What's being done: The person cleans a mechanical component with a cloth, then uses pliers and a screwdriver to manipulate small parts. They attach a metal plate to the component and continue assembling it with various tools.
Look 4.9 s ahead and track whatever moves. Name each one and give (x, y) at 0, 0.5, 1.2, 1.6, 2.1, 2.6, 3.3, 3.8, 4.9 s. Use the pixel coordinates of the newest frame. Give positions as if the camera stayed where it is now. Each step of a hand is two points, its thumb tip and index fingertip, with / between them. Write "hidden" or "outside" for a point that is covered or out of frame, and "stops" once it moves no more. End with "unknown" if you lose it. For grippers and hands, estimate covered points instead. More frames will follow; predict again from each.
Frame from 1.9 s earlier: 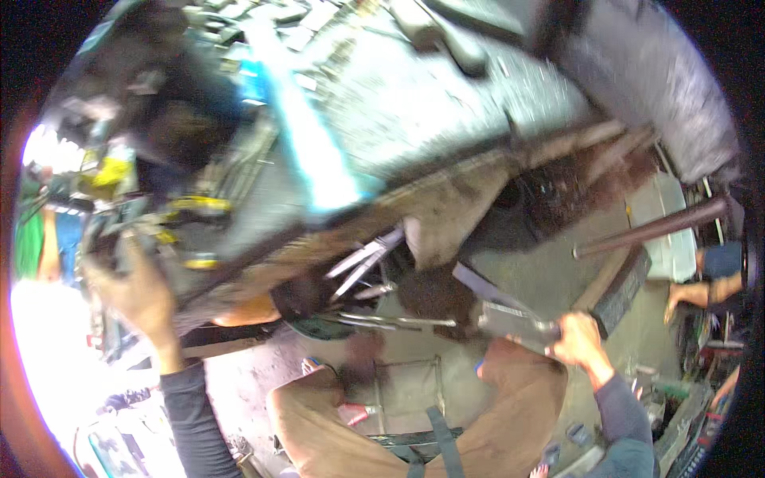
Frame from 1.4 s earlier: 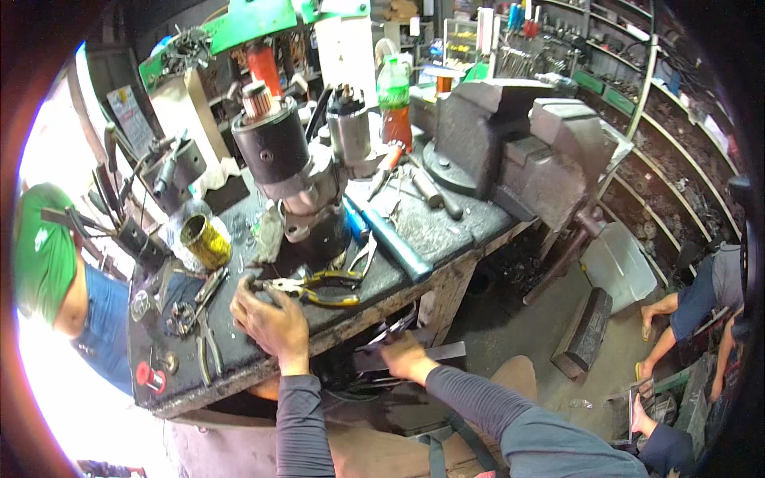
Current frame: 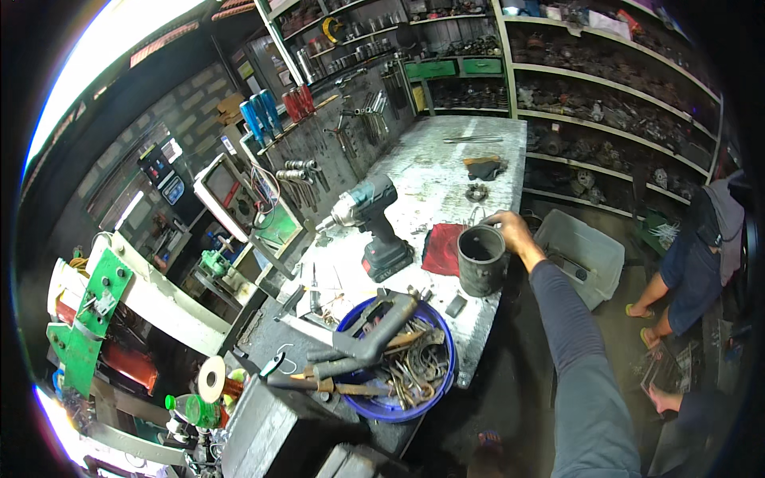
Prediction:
red and black cloth: (443, 249) (446, 236) (443, 143) (558, 406) outside outside outside outside outside
right hand: (482, 232)/(482, 228) (465, 225)/(466, 222) (464, 146)/(451, 142) (557, 351)/(520, 325) outside outside outside outside outside

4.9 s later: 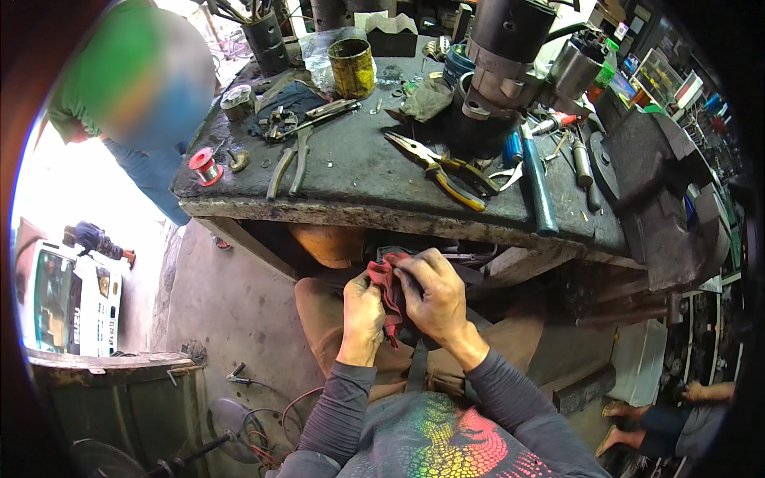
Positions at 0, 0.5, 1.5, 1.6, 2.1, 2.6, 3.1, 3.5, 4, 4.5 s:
red and black cloth: (390, 290) (399, 275) (406, 161) stops
round metal brush holder plate: (279, 123) (279, 123) (262, 101) (257, 96) (408, 267) (437, 305) (441, 313) (443, 309) (434, 308) (429, 309)
small carbon brush: hidden hidden (472, 262) (473, 263) (466, 285) (470, 312) (472, 323) (462, 320) (455, 316) (447, 311)
left hand: (383, 275)/(395, 261) (384, 264)/(384, 237) (262, 124)/(265, 84) (259, 117)/(255, 74) (383, 262)/(408, 246) (430, 303)/(431, 276) (440, 311)/(432, 284) (454, 316)/(443, 283) (452, 317)/(436, 285) (449, 318)/(433, 286)
right hand: (403, 276)/(404, 264) (407, 273)/(410, 263) (472, 266)/(473, 251) (476, 265)/(475, 250) (465, 293)/(460, 273) (472, 323)/(466, 302) (472, 331)/(473, 312) (463, 332)/(469, 312) (458, 325)/(460, 311) (449, 321)/(451, 312)

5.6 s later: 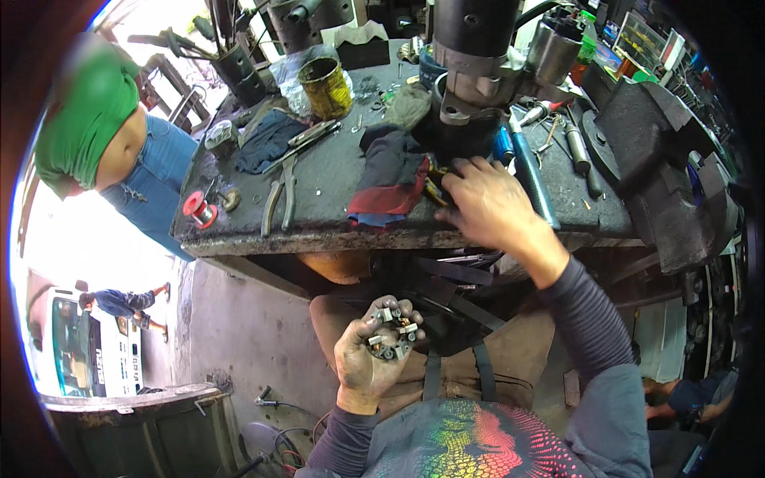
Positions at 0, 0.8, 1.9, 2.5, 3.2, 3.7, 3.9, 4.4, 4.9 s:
round metal brush holder plate: (390, 333) (395, 320) (402, 330) (407, 340) (400, 333) (405, 340) (409, 344) (407, 351) (419, 352)
yellow-handled needle-nose pliers: (438, 182) (532, 276) (469, 351) (463, 364) (477, 367) (463, 368) (460, 371) (464, 378) (476, 378)
left hand: (368, 320)/(392, 306) (379, 300)/(400, 289) (412, 310)/(420, 315) (419, 320)/(424, 331) (410, 311)/(417, 324) (420, 319)/(424, 333) (423, 325)/(425, 339) (425, 334)/(426, 348) (436, 333)/(440, 347)
right hand: (443, 214)/(453, 189) (526, 313)/(535, 312) (477, 379)/(489, 374) (468, 386)/(482, 394) (482, 394)/(488, 392) (465, 392)/(469, 396) (462, 394)/(459, 398) (472, 400)/(464, 406) (493, 394)/(478, 403)

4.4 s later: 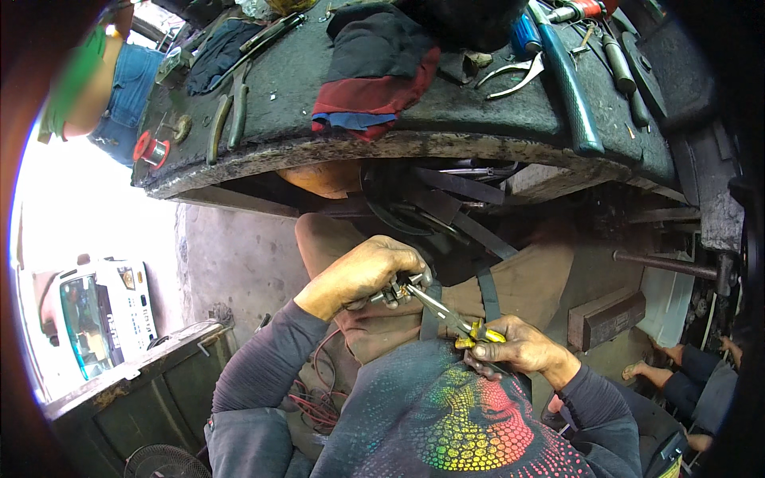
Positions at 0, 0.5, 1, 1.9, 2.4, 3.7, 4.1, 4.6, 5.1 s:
round metal brush holder plate: (398, 287) (411, 290) (408, 278) (415, 250) (415, 254) (418, 266) (411, 268) (435, 250) (451, 230)
yellow-handled needle-nose pliers: (465, 327) (479, 331) (466, 321) (471, 310) (484, 308) (469, 323) (473, 326) (478, 317) (487, 306)
left hand: (419, 267)/(422, 283) (433, 267)/(438, 284) (415, 260)/(422, 272) (432, 220)/(443, 239) (428, 230)/(435, 246) (433, 250)/(433, 264) (436, 249)/(437, 263) (456, 222)/(464, 241) (456, 203)/(478, 210)
right hand: (472, 353)/(464, 356) (498, 350)/(479, 357) (462, 344)/(458, 348) (488, 332)/(462, 337) (481, 336)/(486, 343) (471, 337)/(457, 343) (485, 345)/(459, 346) (499, 330)/(466, 341) (517, 317)/(507, 355)

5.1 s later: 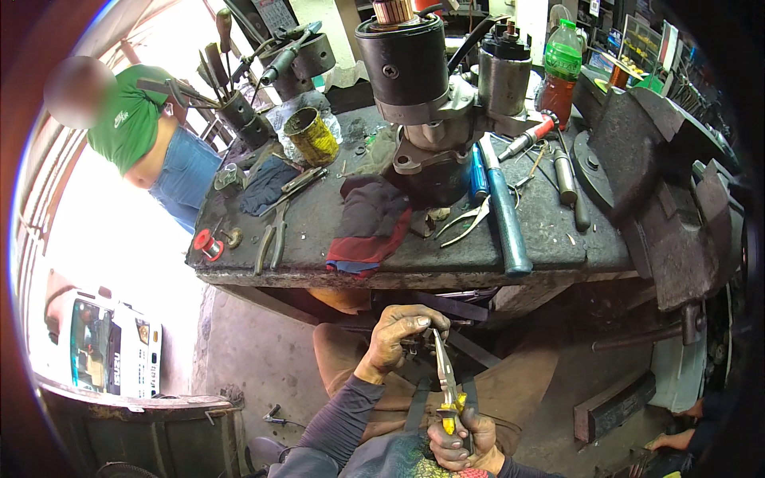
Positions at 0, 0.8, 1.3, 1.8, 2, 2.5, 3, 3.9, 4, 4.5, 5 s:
round metal brush holder plate: (420, 341) (363, 344) (368, 346) (365, 366) (365, 371) (372, 376) (359, 320) (340, 130) (333, 114) (461, 76) (430, 53)
yellow-handled needle-nose pliers: (449, 397) (438, 400) (410, 393) (411, 430) (413, 433) (418, 436) (538, 335) (548, 203) stops
left hand: (422, 322)/(442, 326) (331, 354)/(381, 316) (333, 352)/(382, 325) (376, 423)/(392, 356) (391, 427)/(397, 366) (406, 415)/(398, 374) (310, 284)/(370, 280) (301, 89)/(366, 138) (298, 103)/(349, 129) (422, 106)/(444, 50) (401, 77)/(423, 21)
right hand: (474, 405)/(466, 435) (424, 436)/(419, 419) (402, 422)/(398, 417) (435, 455)/(421, 468) (437, 456)/(424, 472) (434, 458)/(432, 473) (522, 376)/(527, 368) (283, 186)/(340, 138) (256, 153)/(332, 110) (415, 89)/(444, 81) (389, 83)/(417, 60)

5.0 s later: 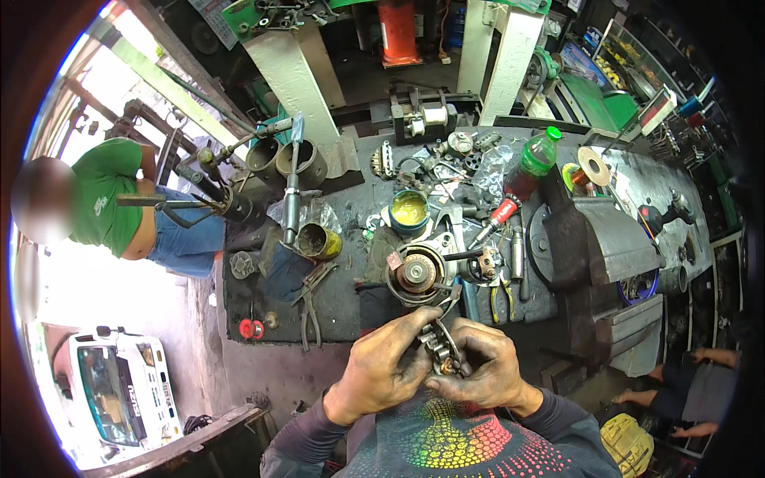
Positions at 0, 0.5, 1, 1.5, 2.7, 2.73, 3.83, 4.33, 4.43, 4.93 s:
round metal brush holder plate: (441, 348) (499, 199) (492, 263) (483, 262) (414, 256) (417, 259) (414, 269) (413, 269) (412, 267) (415, 279)
starter motor: (418, 274) (416, 276) (411, 271) (417, 270) (428, 303) stops
left hand: (426, 347)/(438, 304) (442, 310)/(400, 255) (410, 311)/(419, 235) (417, 227)/(416, 219) (397, 245)/(395, 211) (400, 247)/(396, 214) (405, 271)/(384, 250) (405, 278)/(383, 251) (404, 280)/(383, 251) (404, 290)/(393, 253)
right hand: (428, 384)/(436, 355) (488, 186)/(484, 186) (478, 259)/(477, 255) (474, 261)/(471, 256) (455, 270)/(433, 260) (455, 271)/(435, 260) (450, 252)/(427, 268) (450, 261)/(431, 268) (450, 262)/(435, 267) (452, 271)/(435, 271)

